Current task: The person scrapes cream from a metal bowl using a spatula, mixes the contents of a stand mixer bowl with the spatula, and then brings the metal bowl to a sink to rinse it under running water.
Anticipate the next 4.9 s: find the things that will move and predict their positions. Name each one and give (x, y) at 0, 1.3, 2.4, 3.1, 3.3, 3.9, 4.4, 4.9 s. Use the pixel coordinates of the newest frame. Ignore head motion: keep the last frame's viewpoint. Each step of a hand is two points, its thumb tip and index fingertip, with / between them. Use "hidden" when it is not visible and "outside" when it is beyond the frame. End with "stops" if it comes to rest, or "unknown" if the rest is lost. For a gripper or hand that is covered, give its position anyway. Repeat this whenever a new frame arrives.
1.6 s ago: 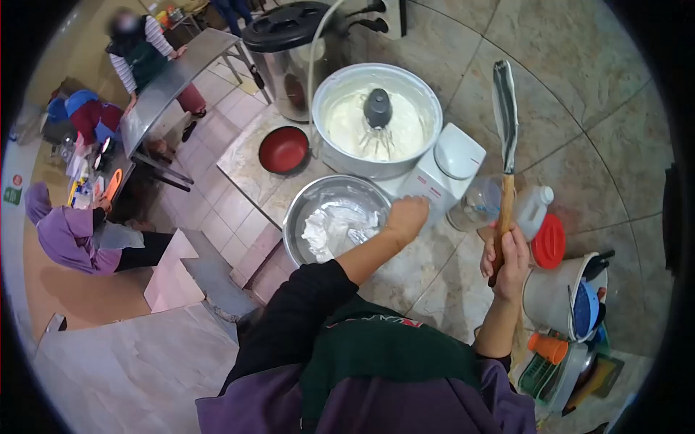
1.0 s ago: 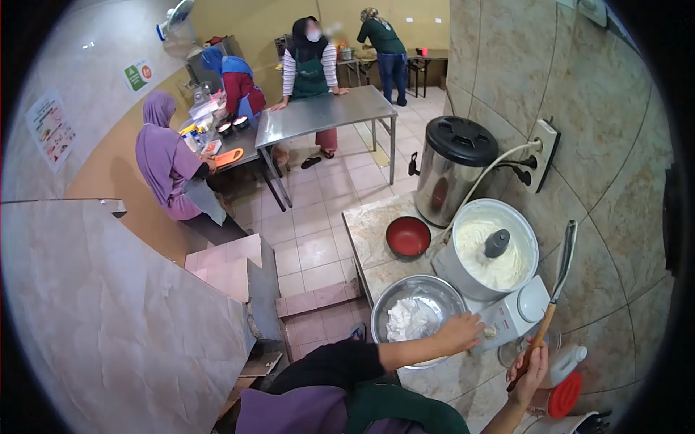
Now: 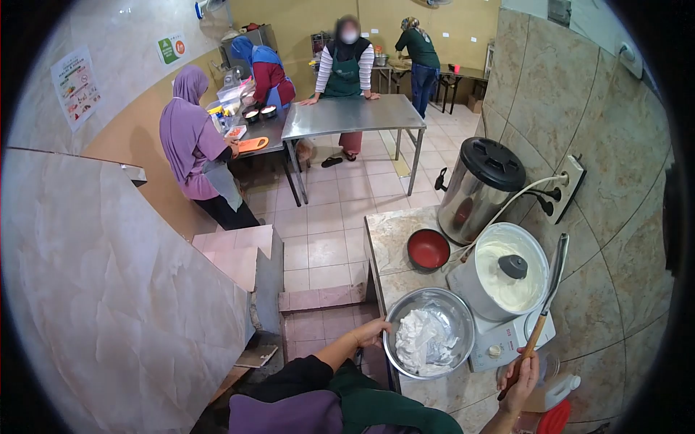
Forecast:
stainless steel bowl: (429, 333) (411, 327) (424, 303) (426, 312) (424, 308) (422, 303) (416, 301) (417, 298)
wooden-handled spatula: (543, 317) (486, 328) (426, 348) (417, 342) (421, 341) (481, 321) (528, 287) (511, 297)
left hand: (391, 330)/(396, 317) (372, 347)/(382, 338) (401, 358)/(378, 318) (402, 360)/(396, 338) (399, 358)/(392, 335) (399, 347)/(384, 316) (395, 345)/(374, 313) (394, 339)/(379, 308)
right hand: (530, 357)/(521, 352) (484, 370)/(490, 357) (435, 385)/(435, 369) (426, 379)/(427, 363) (428, 379)/(430, 362) (485, 366)/(488, 347) (524, 325)/(533, 308) (514, 338)/(513, 326)

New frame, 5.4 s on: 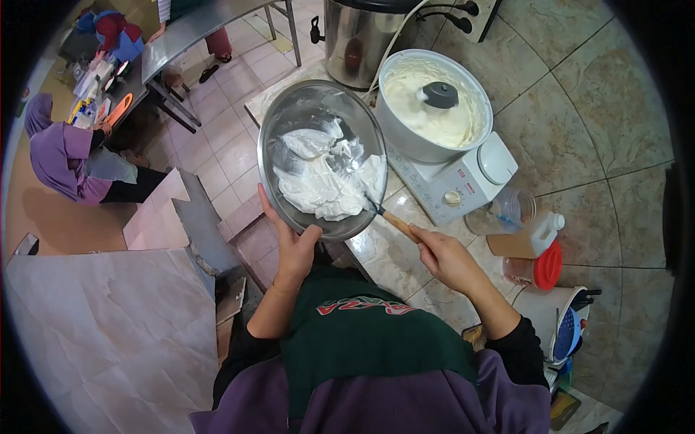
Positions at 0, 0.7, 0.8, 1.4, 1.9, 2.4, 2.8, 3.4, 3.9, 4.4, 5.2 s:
stainless steel bowl: (323, 161) (333, 173) (335, 172) (338, 169) (340, 166) (341, 167) (338, 170) (336, 167) (338, 164) stops
wooden-handled spatula: (384, 214) (366, 237) (365, 234) (388, 212) (459, 148) (449, 127) (447, 142) (385, 177) (402, 187) (414, 183) (401, 222)
left hand: (315, 231)/(269, 192) (323, 239)/(280, 196) (323, 238)/(278, 196) (322, 227)/(303, 193) (326, 224)/(303, 189) (321, 226)/(305, 193) (321, 227)/(297, 193) (311, 243)/(297, 209) (306, 239)/(298, 203) (303, 241)/(301, 209) (309, 236)/(291, 204)
right hand: (424, 248)/(415, 228) (407, 262)/(393, 252) (405, 261)/(390, 250) (429, 248)/(415, 232) (483, 201)/(472, 183) (467, 175)/(467, 154) (471, 193)/(466, 175) (412, 226)/(410, 199) (439, 230)/(431, 204) (455, 228)/(444, 202) (440, 259)/(433, 236)

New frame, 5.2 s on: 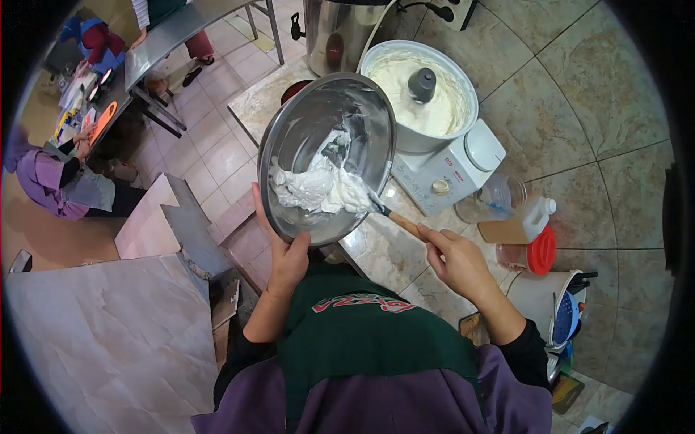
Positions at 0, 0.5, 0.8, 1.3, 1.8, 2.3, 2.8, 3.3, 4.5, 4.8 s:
stainless steel bowl: (327, 159) (324, 158) (315, 155) (316, 158) (318, 159) (311, 158) (312, 157) (319, 163) (300, 159) (299, 156)
wooden-handled spatula: (390, 214) (369, 234) (379, 233) (402, 196) (479, 105) (442, 131) (357, 207) (337, 239) (443, 131) (429, 140)
right hand: (432, 249)/(424, 226) (417, 254)/(402, 243) (425, 251)/(409, 241) (444, 233)/(432, 212) (487, 161)/(495, 135) (464, 181)/(464, 157) (395, 241)/(385, 220) (376, 268)/(362, 252) (468, 176)/(465, 153) (461, 188)/(459, 163)

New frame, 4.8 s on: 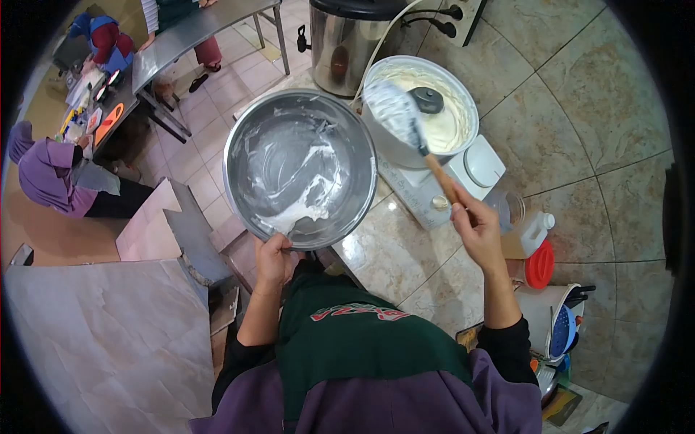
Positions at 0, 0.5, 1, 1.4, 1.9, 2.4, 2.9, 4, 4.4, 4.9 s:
stainless steel bowl: (301, 170) (293, 162) (306, 163) (313, 174) (306, 189) (305, 189) (311, 188) (329, 197) (332, 196) (333, 191)
wooden-handled spatula: (428, 157) (363, 209) (322, 249) (322, 236) (477, 122) (445, 143) (377, 192) (358, 192) (374, 175) (370, 168)
left hand: (287, 239)/(272, 207) (276, 238)/(254, 203) (298, 248)/(297, 223) (296, 254)/(296, 227) (283, 253)/(285, 228) (264, 227)/(274, 213) (256, 219)/(271, 207) (259, 213)/(271, 199) (257, 209)/(271, 196) (255, 201)/(270, 188)
right hand: (458, 205)/(457, 180) (401, 243)/(389, 217) (364, 282)/(351, 258) (366, 269)/(350, 251) (487, 181)/(495, 153) (470, 189)/(469, 166) (415, 236)/(406, 210) (400, 236)/(387, 207) (412, 221)/(403, 192) (414, 216)/(403, 186)

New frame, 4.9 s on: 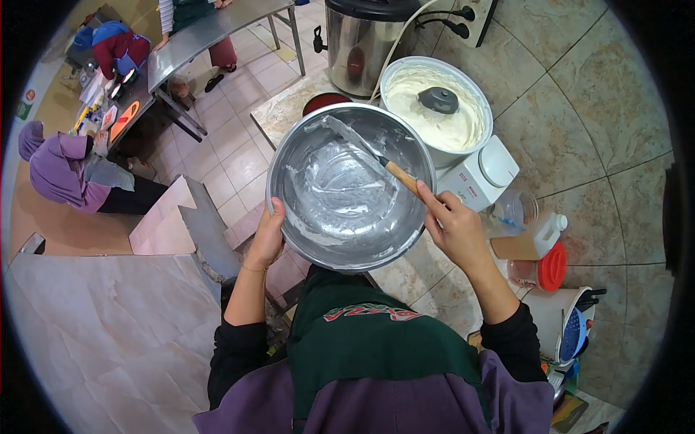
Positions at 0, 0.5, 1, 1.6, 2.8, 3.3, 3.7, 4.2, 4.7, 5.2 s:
stainless steel bowl: (351, 188) (357, 196) (361, 195) (361, 176) (367, 157) (368, 152) (366, 149) hidden hidden hidden
wooden-handled spatula: (388, 165) (372, 183) (391, 177) (411, 159) (386, 204) (412, 187) (414, 189) (441, 164) (445, 166) (442, 174)
left hand: (274, 195)/(288, 183) (284, 195)/(292, 180) (285, 191)/(294, 172) (293, 176)/(294, 155) (292, 169)/(291, 145) (289, 169)/(293, 146) (287, 169)/(293, 151) unknown
right hand: (430, 213)/(420, 182) (424, 222)/(410, 191) (440, 219)/(429, 185) (455, 205)/(444, 173) (436, 239)/(421, 213) (455, 228)/(444, 201) (456, 229)/(446, 203) (470, 217)/(466, 190) (477, 212)/(474, 185) (473, 223)/(467, 196)

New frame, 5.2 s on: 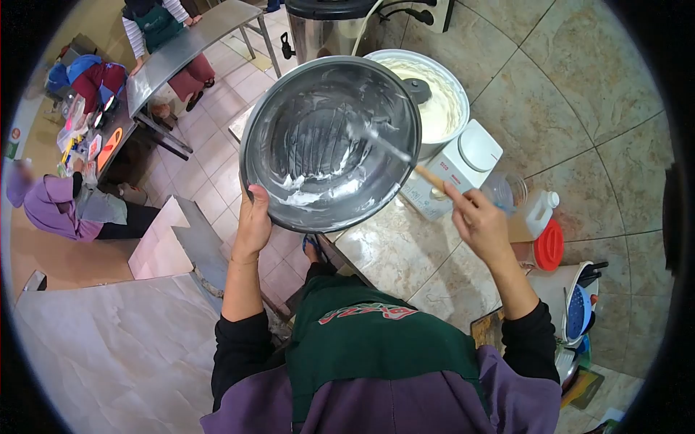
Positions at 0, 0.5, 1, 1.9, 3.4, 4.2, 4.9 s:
stainless steel bowl: hidden (328, 146) (307, 150) (293, 136) (259, 146) (274, 138) (274, 145)
wooden-handled spatula: (417, 167) (418, 146) (402, 142) (330, 217) (437, 140) (412, 133) (358, 171)
right hand: (456, 213)/(446, 186) (476, 192)/(458, 162) (455, 188)/(437, 158) (376, 256)/(363, 232) (466, 184)/(463, 161) (465, 175)/(452, 148) (411, 200)/(394, 175)

